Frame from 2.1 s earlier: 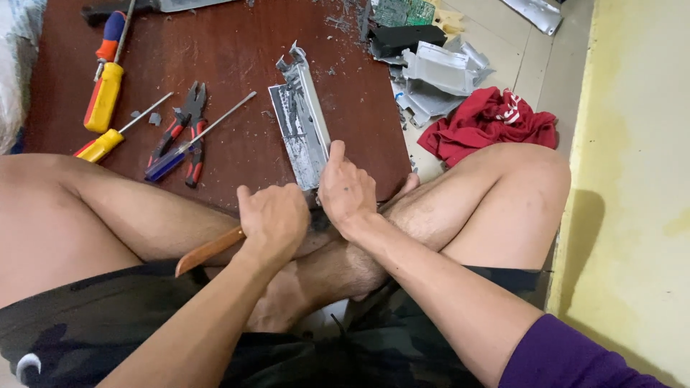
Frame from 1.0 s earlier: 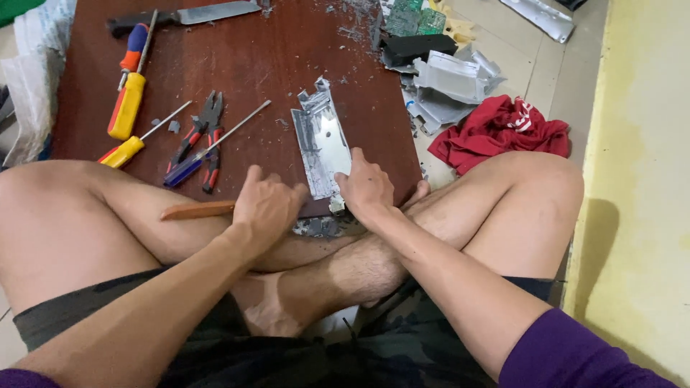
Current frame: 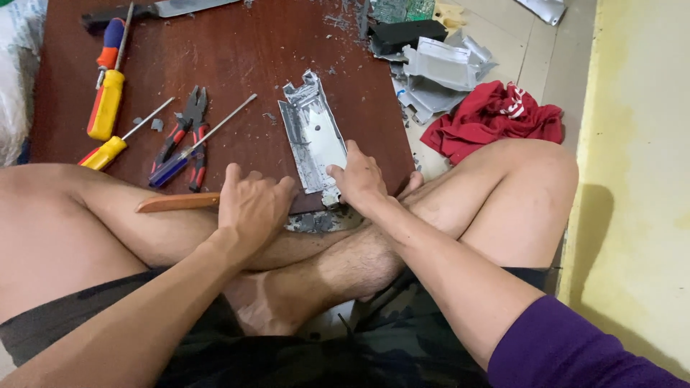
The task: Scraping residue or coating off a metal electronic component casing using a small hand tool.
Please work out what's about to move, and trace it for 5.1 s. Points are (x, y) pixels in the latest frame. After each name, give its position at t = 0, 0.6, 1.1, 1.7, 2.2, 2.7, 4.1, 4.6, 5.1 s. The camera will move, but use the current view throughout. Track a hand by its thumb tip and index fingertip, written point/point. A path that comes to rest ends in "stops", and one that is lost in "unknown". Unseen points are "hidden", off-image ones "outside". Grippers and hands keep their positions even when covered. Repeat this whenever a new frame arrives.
silver metal casing: (314, 137) (309, 134) (303, 134) (303, 135) (303, 136) (305, 134) (301, 138) stops
wooden-handled knife: (211, 199) (212, 195) (196, 179) (216, 173) (215, 172) (232, 183) (199, 193) (201, 203) (208, 205)
left hand: (283, 190)/(277, 199) (289, 188)/(281, 198) (267, 166)/(264, 174) (278, 168)/(273, 179) (278, 163)/(274, 174) (297, 173)/(288, 182) (261, 176)/(259, 183) (264, 185)/(263, 190) (265, 184)/(267, 196)
right hand: (331, 167)/(351, 147) (332, 164)/(349, 143) (324, 167)/(342, 139) (325, 169)/(341, 142) (327, 166)/(340, 142) (328, 170)/(340, 145) (324, 172)/(338, 146) stops

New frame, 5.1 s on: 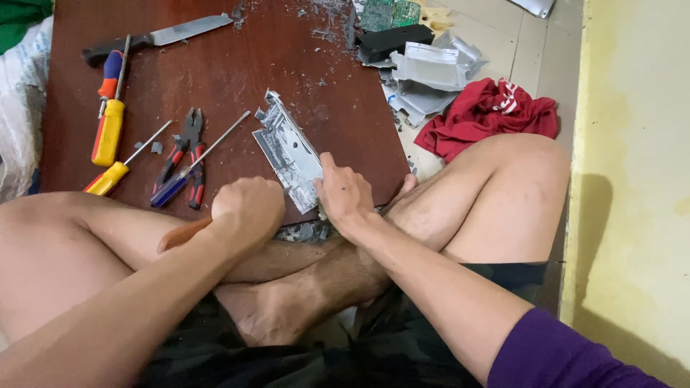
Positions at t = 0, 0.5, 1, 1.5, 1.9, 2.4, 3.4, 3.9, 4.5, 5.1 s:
wooden-handled knife: (205, 224) (203, 234) (213, 224) (200, 228) (202, 231) (206, 234) (194, 227) (207, 191) (209, 174) (202, 222)
left hand: (261, 200)/(263, 212) (266, 214)/(262, 225) (279, 214)/(272, 224) (268, 206)/(262, 212) (266, 207)/(264, 214) (273, 215)/(271, 222) (261, 207)/(261, 216) (276, 198)/(270, 204) (279, 197)/(272, 199) (262, 199)/(261, 209)

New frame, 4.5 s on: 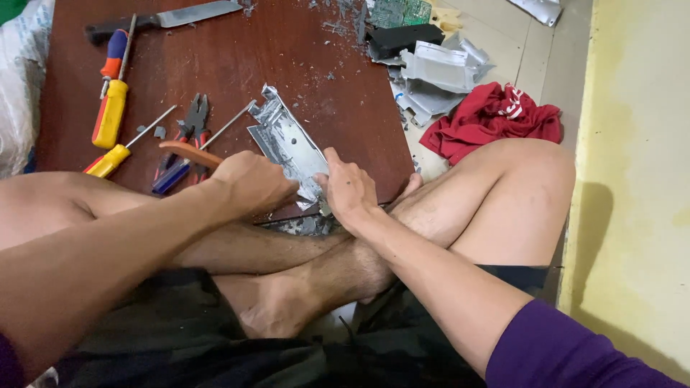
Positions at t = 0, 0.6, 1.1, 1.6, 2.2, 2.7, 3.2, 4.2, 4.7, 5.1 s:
silver metal casing: (289, 148) (292, 147) (290, 150) (317, 145) (327, 86) (342, 92) (336, 145) (334, 155) stops
wooden-handled knife: (213, 163) (205, 210) (182, 182) (132, 169) (220, 161) (216, 152) (139, 104) (160, 137) stops
blue-handled screwdriver: (203, 148) (203, 148) (203, 148) (203, 148) (203, 148) (203, 148) (203, 148) (284, 192) (310, 186) (319, 194)
left hand: (282, 188)/(274, 190) (266, 190)/(264, 200) (248, 157)/(241, 169) (210, 144)/(207, 141) (209, 167)/(200, 151) (204, 161)/(199, 152) (177, 141)/(152, 124) (276, 214)/(276, 193) (287, 218)/(292, 190) (298, 225)/(302, 202)
right hand: (317, 179)/(329, 155) (318, 176)/(329, 155) (321, 177)/(327, 160) (340, 176)/(358, 160) (370, 133)/(363, 105) (372, 145)/(369, 120) (342, 172)/(354, 175) (348, 167)/(372, 158) (340, 172)/(363, 149) (349, 171)/(363, 148)

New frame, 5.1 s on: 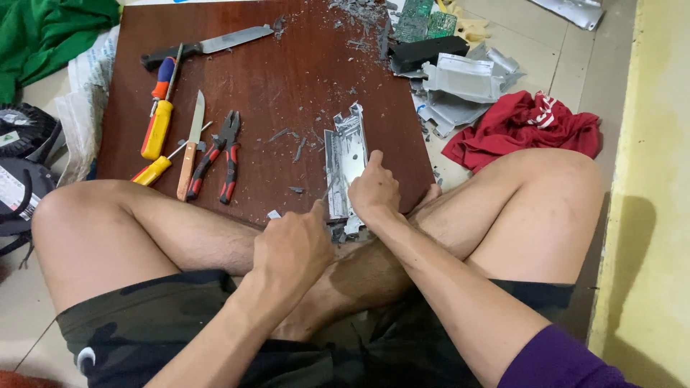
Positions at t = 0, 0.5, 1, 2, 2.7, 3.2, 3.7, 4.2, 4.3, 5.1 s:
blue-handled screwdriver: (322, 197) (329, 208) (331, 191) (322, 163) (310, 159) (314, 169) (332, 167) (334, 171) (325, 170) (316, 191)
left hand: (311, 231)/(317, 209) (324, 249)/(319, 231) (322, 229)/(324, 204) (327, 182)/(329, 175) (325, 179)/(329, 176) (324, 194)/(321, 192) (331, 188)/(327, 169) (351, 187)/(339, 183) (346, 188)/(333, 185) (326, 203)/(325, 191)
right hand: (364, 179)/(379, 158) (366, 181)/(368, 176) (360, 184)/(372, 169) (358, 189)/(370, 157) (356, 190)/(364, 157) (357, 188)/(365, 160) (365, 188)/(373, 160) (360, 186)/(368, 160) (357, 188)/(365, 161) (371, 186)/(378, 155)

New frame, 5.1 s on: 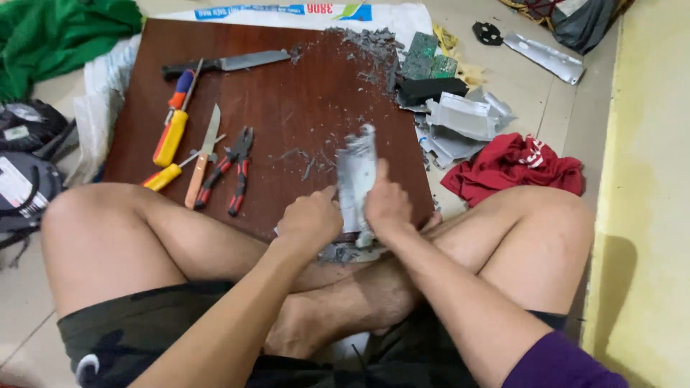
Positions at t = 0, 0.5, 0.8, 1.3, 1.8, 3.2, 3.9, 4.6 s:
silver metal casing: (356, 185) (378, 174) (380, 171) (375, 168) (373, 178) (350, 189) (350, 176) (351, 176)
blue-handled screwdriver: (336, 186) (356, 199) (364, 193) (361, 166) (354, 176) (345, 200) (340, 225) (338, 250)
left hand: (331, 205)/(329, 195) (348, 240)/(347, 210) (358, 229)/(357, 204) (358, 182)/(352, 182) (351, 193)/(346, 186) (340, 223)/(342, 212) (333, 250)/(336, 238) (315, 293)/(326, 248)
right hand: (373, 194)/(381, 166) (396, 188)/(404, 149) (399, 183)/(406, 146) (388, 184)/(398, 146) (392, 185)/(400, 152) (368, 185)/(377, 188) (366, 187)/(377, 189) (373, 196)/(374, 204)

